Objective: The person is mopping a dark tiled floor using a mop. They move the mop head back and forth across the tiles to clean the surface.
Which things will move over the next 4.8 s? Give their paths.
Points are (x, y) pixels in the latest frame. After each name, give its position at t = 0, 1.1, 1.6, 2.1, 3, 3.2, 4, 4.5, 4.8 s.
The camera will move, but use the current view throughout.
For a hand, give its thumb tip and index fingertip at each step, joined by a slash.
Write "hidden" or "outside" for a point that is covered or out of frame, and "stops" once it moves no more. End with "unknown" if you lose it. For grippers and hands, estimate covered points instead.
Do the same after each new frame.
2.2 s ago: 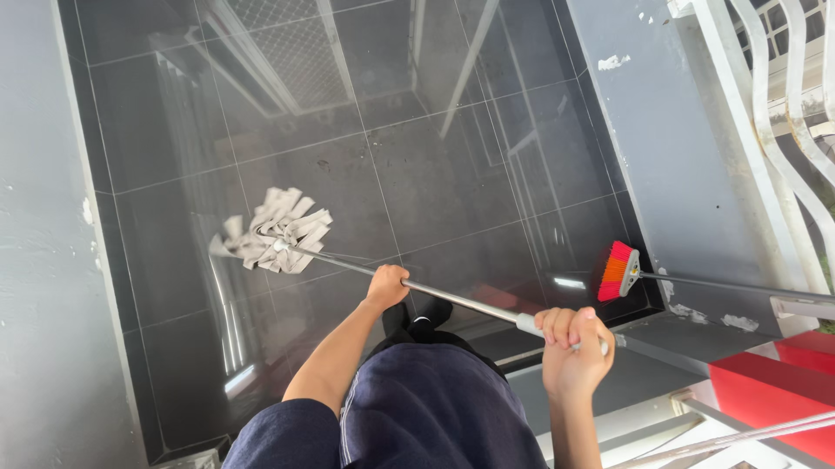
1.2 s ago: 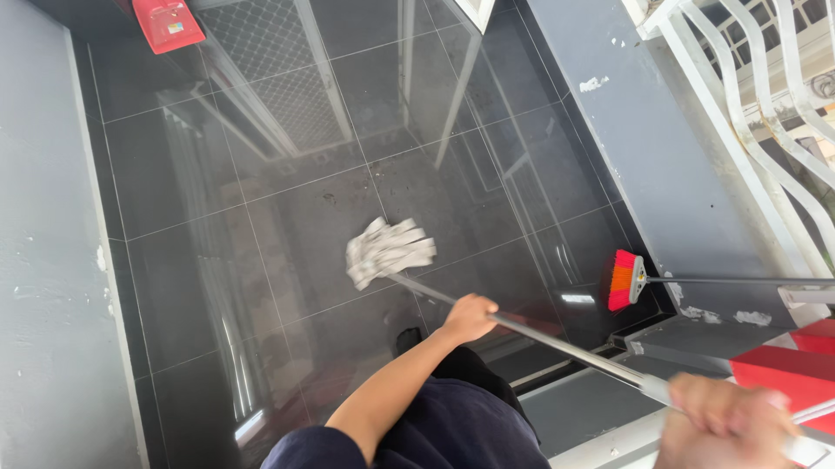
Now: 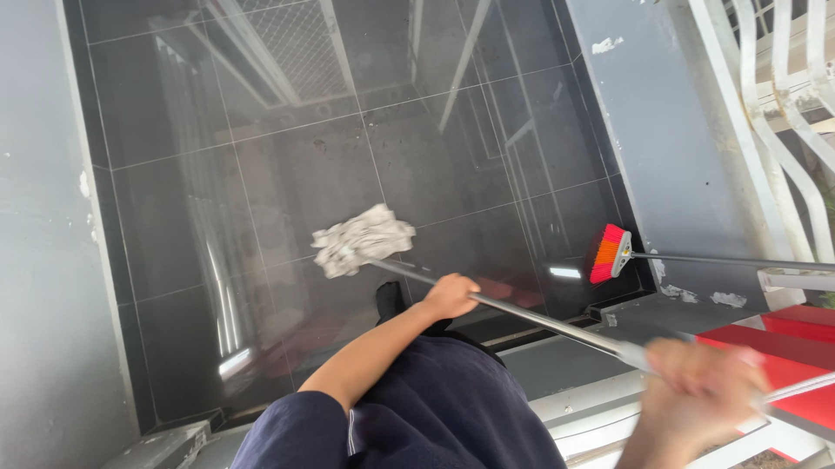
strip mop with metal handle: (417, 276) (512, 260) (454, 232) (604, 203) (544, 136) (623, 134) (611, 94) (737, 91) (694, 68)
left hand: (476, 299)/(468, 300) (543, 292)/(531, 291) (477, 265)/(474, 265) (593, 267)/(588, 263) (548, 202)/(544, 202) (610, 215)/(600, 211) (631, 165)/(606, 167) (719, 181)/(690, 176) (689, 147)/(666, 152)
right hand: (743, 353)/(708, 396) outside/(797, 468) (742, 333)/(694, 353) outside/(737, 442) outside/(786, 284) outside/(780, 292) outside outside outside

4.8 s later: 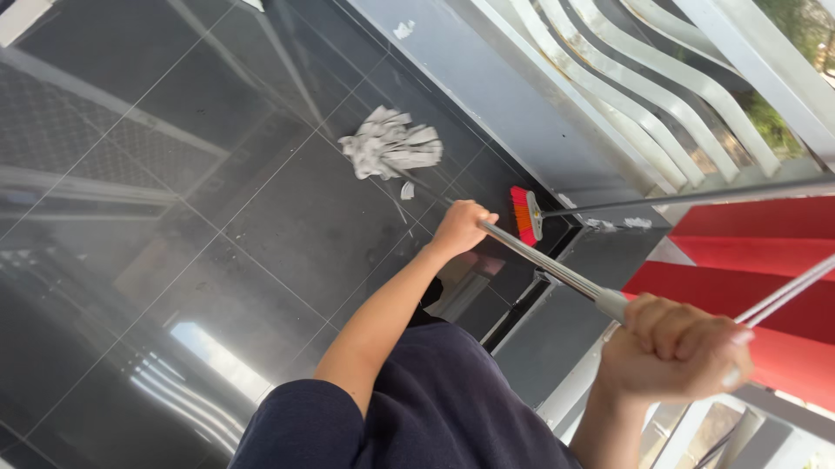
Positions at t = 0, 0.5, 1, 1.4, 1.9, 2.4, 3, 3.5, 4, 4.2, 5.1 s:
strip mop with metal handle: (436, 195) (387, 201) (446, 151) (284, 178) (400, 96) (285, 137) (339, 53) (253, 95) (288, 16) outside outside
left hand: (497, 217)/(481, 227) (446, 215)/(446, 209) (510, 185)/(494, 192) (364, 189)/(360, 195) (472, 143)/(452, 152) (366, 163)/(368, 160) (424, 109)/(408, 120) (351, 128)/(356, 120) (388, 55)/(375, 80) (416, 19)/(399, 39) (403, 5)/(398, 24)
right hand: (755, 342)/(683, 364) (668, 259)/(629, 295) (760, 260)/(687, 306) (498, 154)/(487, 202) (585, 181)/(560, 232) (509, 94)/(492, 149) (483, 103)/(468, 165) outside/(467, 64) outside outside outside

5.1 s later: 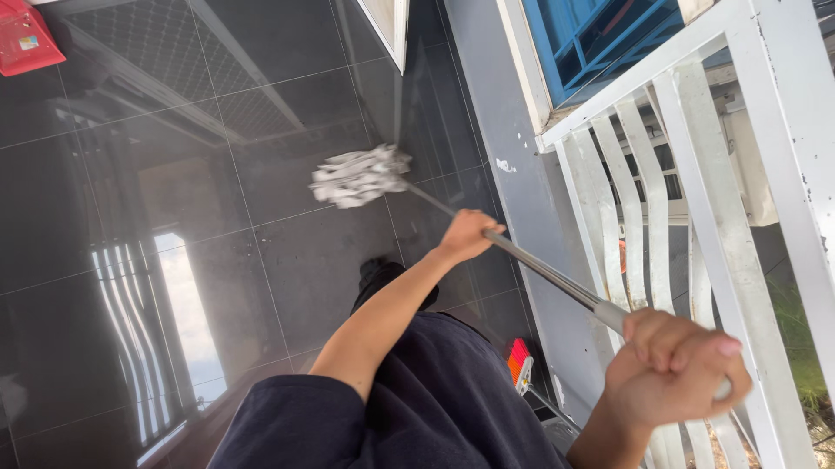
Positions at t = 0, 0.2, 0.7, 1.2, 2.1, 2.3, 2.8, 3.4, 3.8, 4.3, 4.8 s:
strip mop with metal handle: (441, 207) (485, 184) (349, 183) (450, 128) (342, 92) (407, 58) (323, 91) (418, 56) (500, 37) (532, 26) outside
left hand: (503, 230)/(490, 238) (535, 219)/(506, 225) (411, 202)/(407, 207) (515, 176)/(488, 186) (415, 138)/(415, 143) (475, 119)/(452, 129) (397, 144)/(397, 148) (479, 134)/(472, 140) (521, 122)/(520, 125) (536, 121)/(547, 122) (551, 89)/(532, 96)
right hand: (740, 347)/(683, 368) (700, 355)/(666, 346) (570, 218)/(547, 245) (702, 233)/(647, 279) (578, 110)/(548, 155) (591, 113)/(549, 158) (556, 82)/(539, 139) (695, 94)/(623, 154) (689, 136)/(632, 170) (780, 86)/(710, 126) (807, 23)/(726, 81)

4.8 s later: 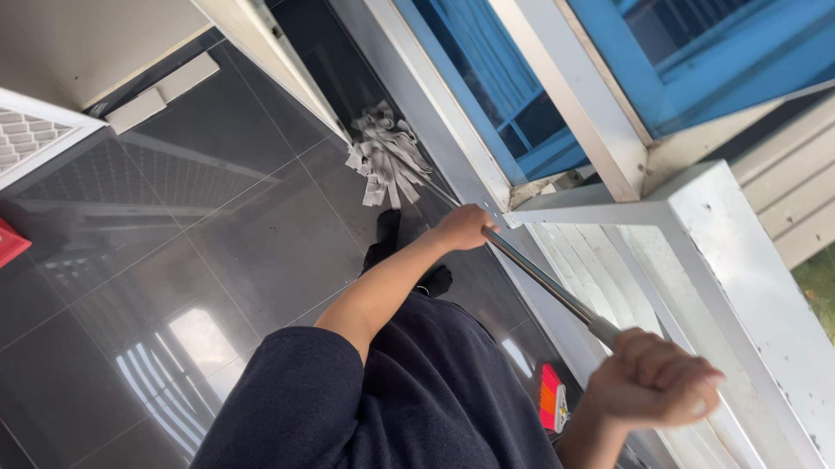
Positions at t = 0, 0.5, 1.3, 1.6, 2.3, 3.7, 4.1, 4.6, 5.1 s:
strip mop with metal handle: (450, 199) (399, 185) (332, 101) (321, 62) (253, 9) outside (228, 58) (256, 44) (281, 34)
white mesh security door: (267, 52) (191, 45) (55, 20) (94, 97) stops
left hand: (500, 231)/(483, 237) (469, 210)/(456, 223) (393, 149)/(401, 143) (394, 117)/(400, 114) (334, 73)/(340, 71) (374, 31)/(375, 36) (321, 89)/(322, 83) (352, 85)/(353, 79) (370, 80)/(373, 80)
right hand: (729, 384)/(662, 396) (707, 300)/(645, 334) (542, 136)/(509, 165) (549, 73)/(518, 139) outside/(422, 24) outside/(421, 23) outside/(416, 18) outside/(441, 31) outside/(460, 48)

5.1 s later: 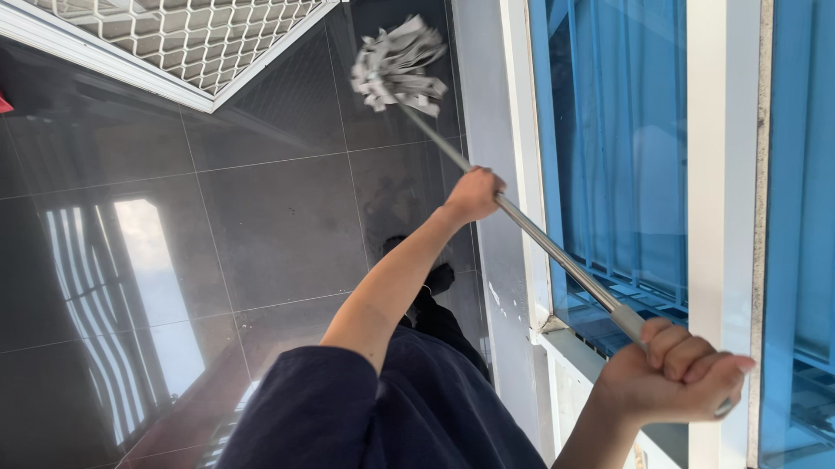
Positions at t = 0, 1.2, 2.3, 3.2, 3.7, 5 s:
strip mop with metal handle: (454, 155) (409, 191) (426, 252) (501, 276) (526, 317) (518, 204)
left hand: (494, 197)/(497, 197) (459, 227)/(466, 223) (469, 268)/(468, 266) (520, 292)/(517, 292) (542, 376)/(543, 376) (503, 260)/(497, 260)
right hand: (756, 360)/(686, 392) (728, 376)/(663, 407) outside outside outside (597, 454)/(556, 438)

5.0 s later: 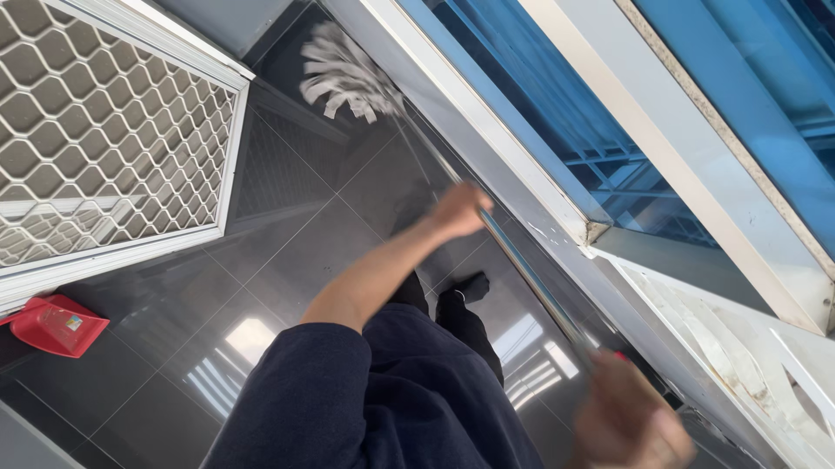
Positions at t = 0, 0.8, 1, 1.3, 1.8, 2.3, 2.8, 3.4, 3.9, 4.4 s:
strip mop with metal handle: (444, 165) (358, 70) (331, 71) (270, 85) (285, 73) (304, 52) (271, 172) (330, 123) (258, 216) (370, 161)
left hand: (485, 213)/(481, 217) (420, 108)/(414, 114) (398, 114)/(405, 114) (352, 114)/(358, 114) (368, 95)/(372, 92) (384, 77)/(390, 76) (352, 138)/(355, 142) (422, 123)/(428, 124) (347, 186)/(350, 182) (459, 150)/(467, 145)
right hand: (617, 372)/(579, 372) (512, 222)/(518, 219) (505, 202)/(495, 224) (442, 146)/(451, 191) (491, 74)/(493, 134) (494, 91)/(492, 135) outside/(501, 48) (663, 131)/(614, 205) (478, 157)/(482, 217) (736, 288)/(667, 317)

